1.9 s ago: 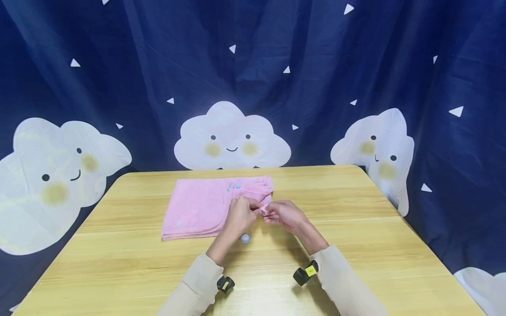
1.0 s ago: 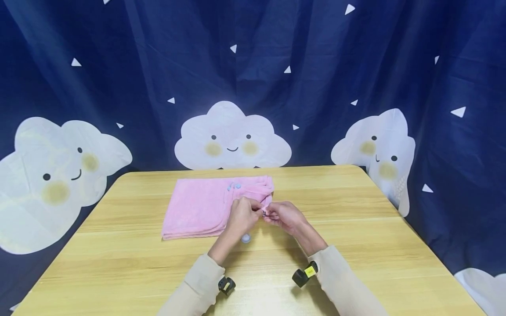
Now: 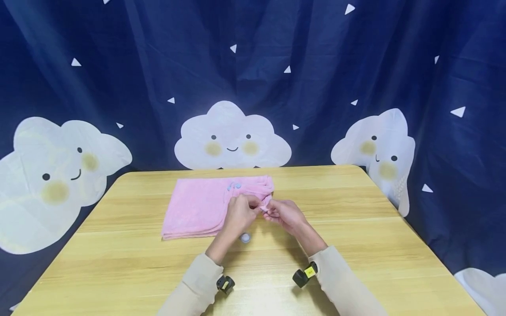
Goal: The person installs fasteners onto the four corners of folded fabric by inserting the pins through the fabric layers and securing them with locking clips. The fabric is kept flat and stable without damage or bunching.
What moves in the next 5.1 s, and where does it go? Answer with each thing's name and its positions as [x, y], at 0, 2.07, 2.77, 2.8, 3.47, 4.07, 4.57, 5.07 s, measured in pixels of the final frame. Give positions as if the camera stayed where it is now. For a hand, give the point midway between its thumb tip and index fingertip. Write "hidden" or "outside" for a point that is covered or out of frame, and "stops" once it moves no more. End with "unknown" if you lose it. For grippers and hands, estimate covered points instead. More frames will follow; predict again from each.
round pale blue fastener cap: [246, 238] hidden hidden hidden [257, 200] stops
left hand: [260, 208] [256, 219] [252, 199] [253, 199] [253, 197] [256, 198] [257, 198] [260, 200]

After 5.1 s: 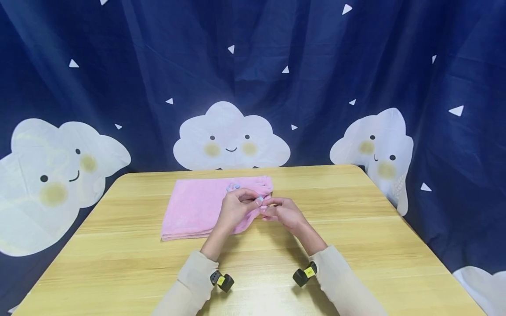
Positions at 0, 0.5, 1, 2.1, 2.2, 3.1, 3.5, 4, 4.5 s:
round pale blue fastener cap: [260, 200] [262, 202] [262, 204] [264, 207] [265, 210] [269, 225] [272, 229] stops
left hand: [259, 200] [259, 201] [259, 202] [262, 210] [263, 212] [240, 194] [238, 195] [237, 198] [251, 206]
right hand: [260, 209] [262, 207] [261, 201] [262, 205] [262, 207] [266, 222] [266, 221] [266, 215] [265, 204]

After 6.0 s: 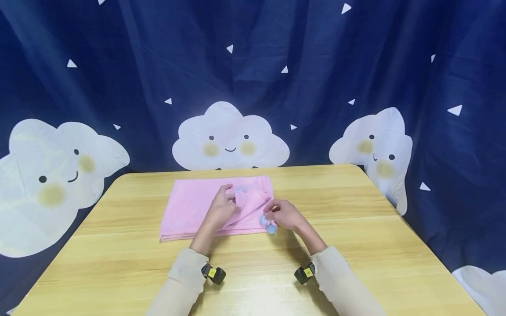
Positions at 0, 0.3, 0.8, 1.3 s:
left hand: [234, 198] [245, 212] stops

